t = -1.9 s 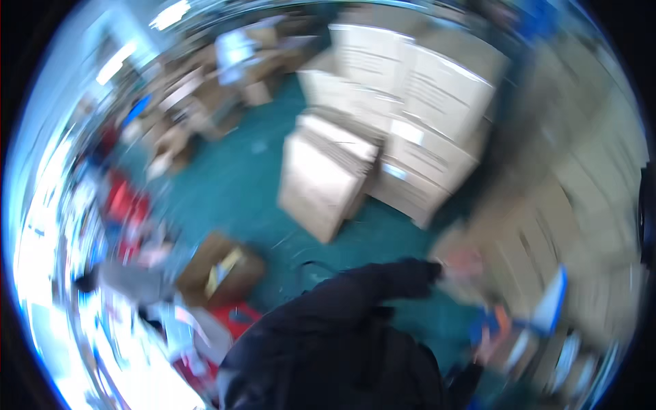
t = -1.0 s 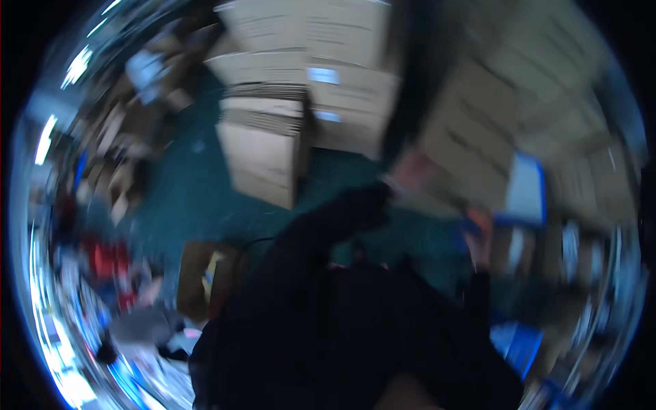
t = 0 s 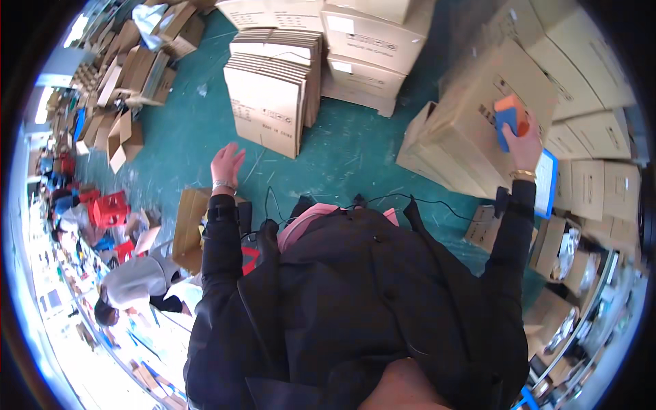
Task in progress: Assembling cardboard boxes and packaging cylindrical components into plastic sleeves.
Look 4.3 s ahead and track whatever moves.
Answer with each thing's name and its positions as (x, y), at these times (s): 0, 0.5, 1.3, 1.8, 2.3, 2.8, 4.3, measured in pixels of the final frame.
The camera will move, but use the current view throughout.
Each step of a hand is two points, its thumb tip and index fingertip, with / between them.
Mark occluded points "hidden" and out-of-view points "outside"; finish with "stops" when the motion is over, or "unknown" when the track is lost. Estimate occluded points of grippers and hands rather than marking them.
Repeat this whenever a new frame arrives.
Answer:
blue and orange tape dispenser: (510, 121) (499, 108) stops
folding cardboard carton: (262, 113) (262, 113) (254, 110) (210, 162) (185, 173) (181, 180) (186, 145)
left hand: (231, 144)/(234, 143) (264, 113)/(266, 118) (268, 102)/(267, 111) (173, 192)/(173, 188) (144, 242)/(145, 235) (140, 235)/(141, 228) (151, 208)/(156, 205)
right hand: (504, 123)/(530, 111) (363, 148)/(363, 141) (337, 181)/(340, 180) (318, 164)/(319, 162) (301, 124)/(308, 116) (296, 126)/(304, 120) (273, 108)/(280, 105)

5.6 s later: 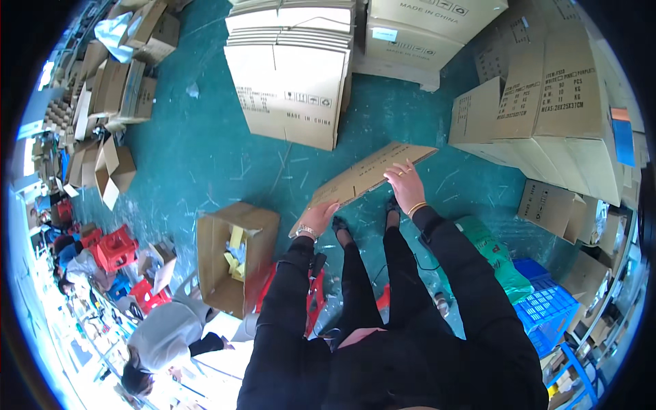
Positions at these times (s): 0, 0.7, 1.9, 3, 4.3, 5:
folding cardboard carton: (359, 179) (367, 168) (351, 183) (342, 198) (348, 185) (349, 186)
left hand: (336, 205)/(334, 201) (323, 197)/(323, 196) (305, 186)/(298, 201) (367, 201)/(319, 197) (345, 182)/(327, 165) (332, 180)/(299, 180)
right hand: (388, 178)/(388, 174) (374, 167)/(387, 168) (395, 187)/(405, 169) (383, 174)/(382, 162) (390, 191)/(392, 179) (390, 180)/(390, 183)

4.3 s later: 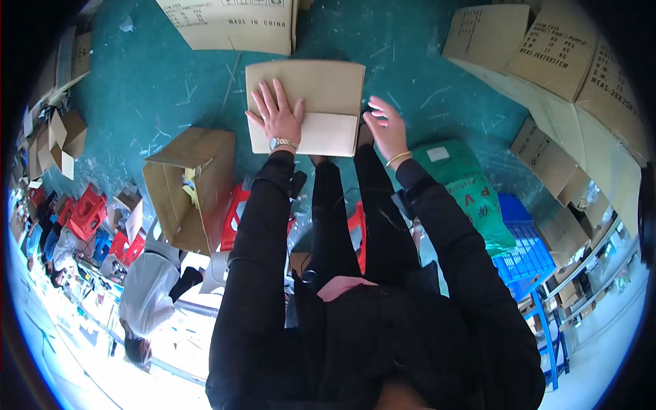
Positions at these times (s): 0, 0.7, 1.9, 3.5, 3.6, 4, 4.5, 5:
blue and orange tape dispenser: hidden hidden hidden hidden hidden hidden (492, 17) (240, 103)
folding cardboard carton: (304, 107) (306, 108) (306, 111) (307, 106) (306, 108) (307, 108) (309, 110) (291, 110)
left hand: (302, 102)/(275, 82) (283, 102)/(240, 107) (280, 104)/(247, 104) (317, 133)/(283, 102) (317, 133)/(283, 103) (322, 135)/(285, 103) (332, 135)/(291, 103) (320, 122)/(291, 100)
right hand: (361, 117)/(366, 100) (362, 101)/(363, 103) (351, 125)/(343, 93) unknown

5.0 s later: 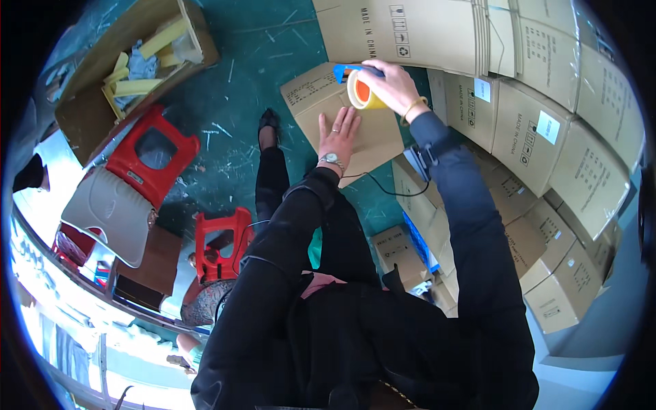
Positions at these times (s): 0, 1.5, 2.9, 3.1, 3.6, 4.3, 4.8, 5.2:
blue and orange tape dispenser: (360, 85) (350, 110) (370, 163) (369, 163) (378, 187) (370, 178) (365, 168) (364, 167)
left hand: (349, 146)/(358, 116) (366, 167)/(370, 150) (345, 115)/(349, 96) (354, 126)/(361, 107) (360, 143)/(367, 118) unknown
right hand: (359, 76)/(368, 65) (345, 126)/(353, 101) (363, 177)/(369, 153) (364, 180)/(370, 157) (377, 205)/(382, 184) (368, 192)/(373, 173) (360, 175)/(365, 163) (361, 161)/(368, 156)

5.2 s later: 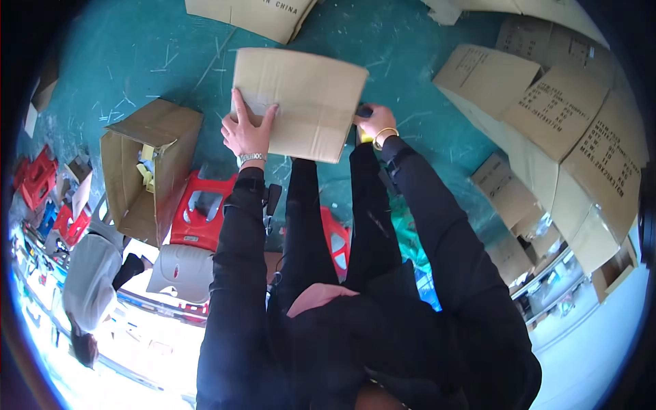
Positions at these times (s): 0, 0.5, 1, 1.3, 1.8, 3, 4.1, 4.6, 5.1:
blue and orange tape dispenser: (364, 121) (370, 148) (351, 143) (343, 117) (338, 114) (341, 171) (350, 156) (340, 158) (281, 128)
folding cardboard carton: (297, 105) (281, 103) (283, 100) (283, 100) (283, 100) (287, 109) (290, 109) (278, 106) (285, 106)
left hand: (277, 111)/(237, 92) (303, 111)/(300, 106) (318, 67)/(318, 70) (327, 40)/(324, 35) (326, 63)/(315, 31) (335, 127)/(304, 76) (341, 146)/(318, 96) (306, 123)/(297, 97) (271, 72)/(265, 59)
right hand: (353, 119)/(363, 106) (361, 180)/(375, 154) (343, 173)/(360, 141) (335, 140)/(359, 111) (330, 135)/(351, 106) (331, 193)/(348, 172) (344, 156)/(365, 146) (329, 185)/(342, 171) (302, 140)/(311, 132)

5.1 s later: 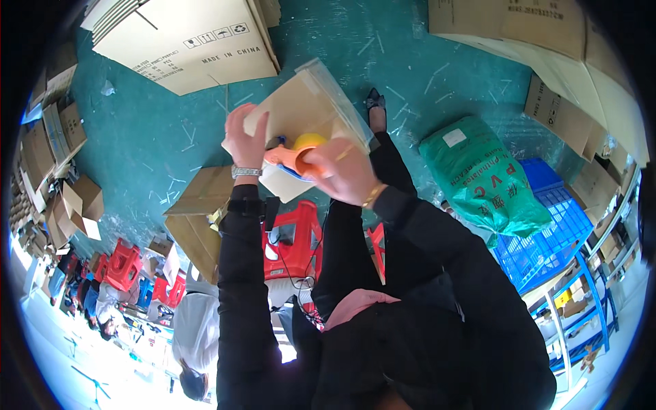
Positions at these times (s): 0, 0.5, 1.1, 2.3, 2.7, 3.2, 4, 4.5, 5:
blue and orange tape dispenser: (297, 157) (305, 157) (305, 157) (305, 157) (305, 157) (305, 157) (305, 157) (305, 157) (272, 152)
folding cardboard carton: (297, 131) (288, 97) (291, 90) (328, 132) (336, 129) (338, 128) (331, 126) (324, 134) (267, 122)
left hand: (264, 112)/(252, 105) (295, 97)/(285, 86) (298, 94)/(291, 77) (302, 79)/(305, 65) (313, 73)/(315, 68) (313, 69)/(313, 65) (306, 62)/(315, 50) (297, 58)/(299, 49) (258, 166)/(256, 166)
right hand: (315, 162)/(319, 152) (310, 55)/(327, 75) (308, 70)/(318, 73) (346, 151)/(360, 136) (357, 143)/(358, 142) (359, 136)/(360, 138) (330, 127)/(336, 108) (357, 154)/(364, 140) (303, 168)/(307, 156)

